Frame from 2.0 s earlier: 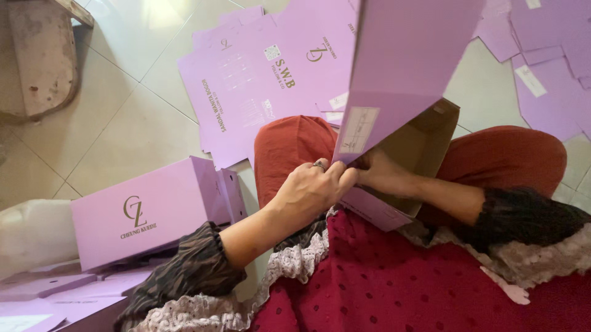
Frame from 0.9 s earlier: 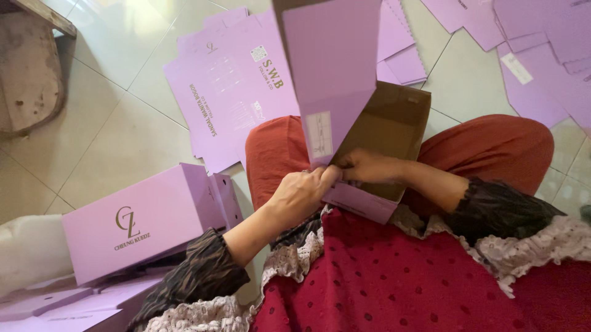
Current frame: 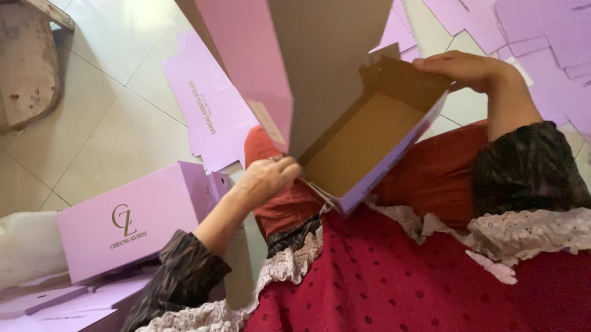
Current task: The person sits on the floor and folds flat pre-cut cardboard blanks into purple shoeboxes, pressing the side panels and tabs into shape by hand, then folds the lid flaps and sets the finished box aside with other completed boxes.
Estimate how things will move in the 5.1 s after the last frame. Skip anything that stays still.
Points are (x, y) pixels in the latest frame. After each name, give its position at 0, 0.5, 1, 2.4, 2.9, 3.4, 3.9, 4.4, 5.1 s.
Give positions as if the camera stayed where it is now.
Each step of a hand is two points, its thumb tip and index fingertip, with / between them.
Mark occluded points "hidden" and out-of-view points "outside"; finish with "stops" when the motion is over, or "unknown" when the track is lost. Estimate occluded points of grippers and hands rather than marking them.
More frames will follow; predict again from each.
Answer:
purple cardboard shoebox: (346, 111) (370, 79) (352, 66) (350, 78) (348, 91) (340, 97) (334, 102) (336, 97) (335, 97)
left hand: (289, 174)/(296, 171) (264, 115)/(265, 112) (237, 61)/(255, 39) (360, 90)/(343, 63) (358, 92)/(335, 71) (345, 107)/(336, 85) (348, 119)/(330, 78) (353, 117)/(351, 99) (373, 69)/(382, 70)
right hand: (419, 66)/(419, 69) (469, 8)/(456, 10) (442, 48)/(447, 32) (359, 122)/(395, 94) (369, 112)/(407, 110) (381, 117)/(394, 83) (361, 116)/(353, 73) (389, 97)/(400, 80) (389, 100)/(392, 72)

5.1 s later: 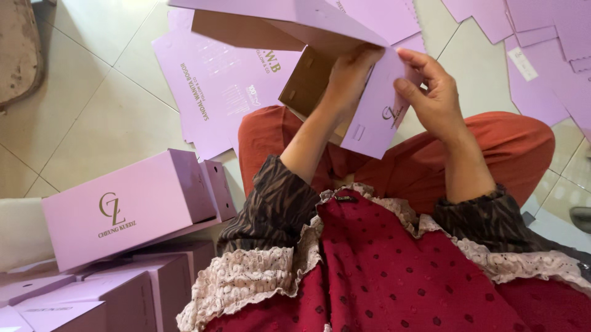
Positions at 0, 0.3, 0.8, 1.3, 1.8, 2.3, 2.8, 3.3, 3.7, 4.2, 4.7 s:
purple cardboard shoebox: (337, 78) (339, 75) (341, 81) (353, 83) (354, 84) stops
left hand: (379, 48)/(389, 50) (371, 51)/(384, 65) (393, 72)/(398, 77) (412, 81)/(407, 89) (415, 87)/(409, 101) (411, 91)/(412, 93) (410, 90)/(414, 95) (411, 93)/(418, 93) (413, 97)/(420, 98) (409, 102)/(421, 97) (420, 112)/(409, 99)
right hand: (395, 82)/(400, 51) (393, 78)/(408, 73) (392, 91)/(414, 86) (419, 99)/(424, 99) (431, 99)/(426, 107) (430, 103)/(423, 109) (425, 100)/(417, 107) (427, 102)/(420, 112) (426, 106)/(423, 115) (424, 104)/(425, 113) (428, 107)/(424, 111)

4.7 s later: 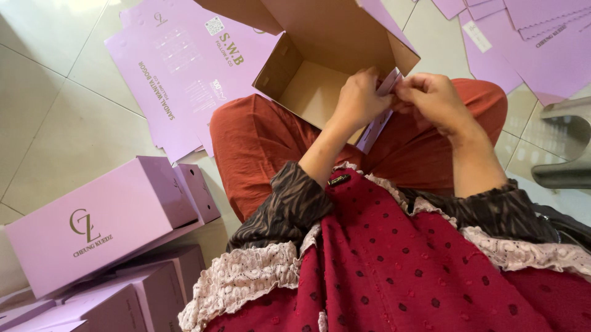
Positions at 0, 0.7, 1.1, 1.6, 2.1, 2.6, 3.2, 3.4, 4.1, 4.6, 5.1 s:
purple cardboard shoebox: (328, 74) (320, 79) (323, 79) (327, 80) (328, 71) (367, 68) (361, 106) (362, 106) (353, 109) stops
left hand: (392, 94)/(379, 82) (360, 85)/(364, 69) (364, 89)/(363, 77) (384, 111)/(367, 120) (384, 108)/(374, 110) (196, 56)/(185, 30) (248, 69)/(251, 59) (249, 61)/(250, 53) (261, 115)/(251, 49) (271, 117)/(266, 58) (272, 115)/(269, 58)
right hand: (399, 88)/(396, 92) (371, 87)/(371, 61) (370, 95)/(366, 70) (364, 89)/(364, 67) (376, 72)/(379, 69) (469, 23)/(461, 22) (406, 71)/(428, 18) (426, 35)/outside (456, 72)/(442, 18) (456, 71)/(436, 31) (462, 55)/(439, 23)

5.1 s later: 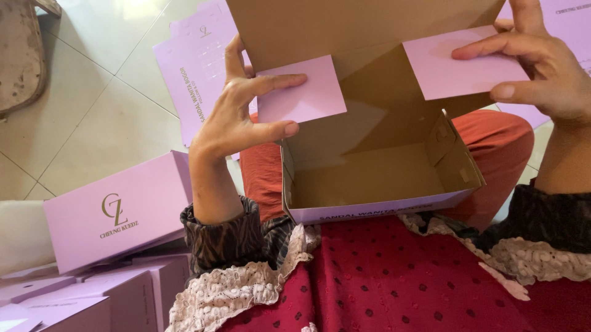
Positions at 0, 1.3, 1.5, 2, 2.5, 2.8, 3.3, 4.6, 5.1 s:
purple cardboard shoebox: (374, 134) (380, 135) (380, 134) (377, 132) (372, 155) (363, 162) (353, 166) (350, 181) (346, 183)
left hand: (293, 130)/(296, 78) (292, 79)/(277, 62) (280, 67)/(272, 57) (268, 57)/(263, 48) (279, 70)/(281, 70) (289, 105)/(288, 98) (283, 110)/(283, 104) (272, 113)/(266, 110) (235, 97)/(261, 117)
right hand: (484, 91)/(463, 59) (477, 45)/(492, 31) (478, 24)/(491, 23) (482, 13)/(486, 12) (419, 60)/(412, 62) (403, 100)/(406, 94) (394, 104)/(401, 103) (392, 115)/(401, 100) (385, 113)/(395, 110)

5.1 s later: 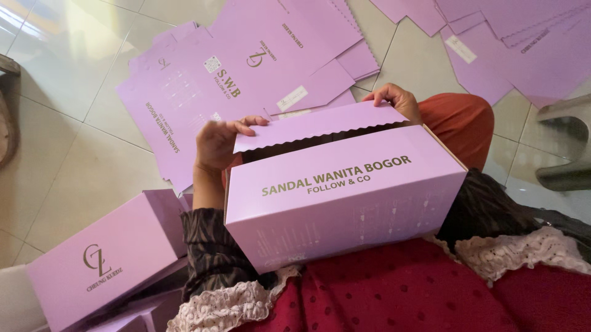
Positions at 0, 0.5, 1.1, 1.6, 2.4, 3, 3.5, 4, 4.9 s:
purple cardboard shoebox: (342, 184) (344, 185) (343, 188) (344, 187) (352, 191) (356, 208) (343, 210) (352, 208) (376, 184)
left hand: (218, 123)/(247, 137) (294, 152)/(292, 110) (293, 153)/(295, 114) (292, 137)/(290, 122) (248, 175)/(239, 103) (219, 242)/(221, 156) (210, 255)/(197, 91) (233, 232)/(216, 143) (283, 237)/(233, 107)
right hand: (367, 109)/(376, 105) (369, 115)/(379, 111) (391, 119)/(378, 119) (358, 123)/(365, 110) (409, 112)/(414, 102) (452, 162)/(445, 132) (452, 228)/(397, 134) (451, 231)/(401, 145) (467, 226)/(456, 110)

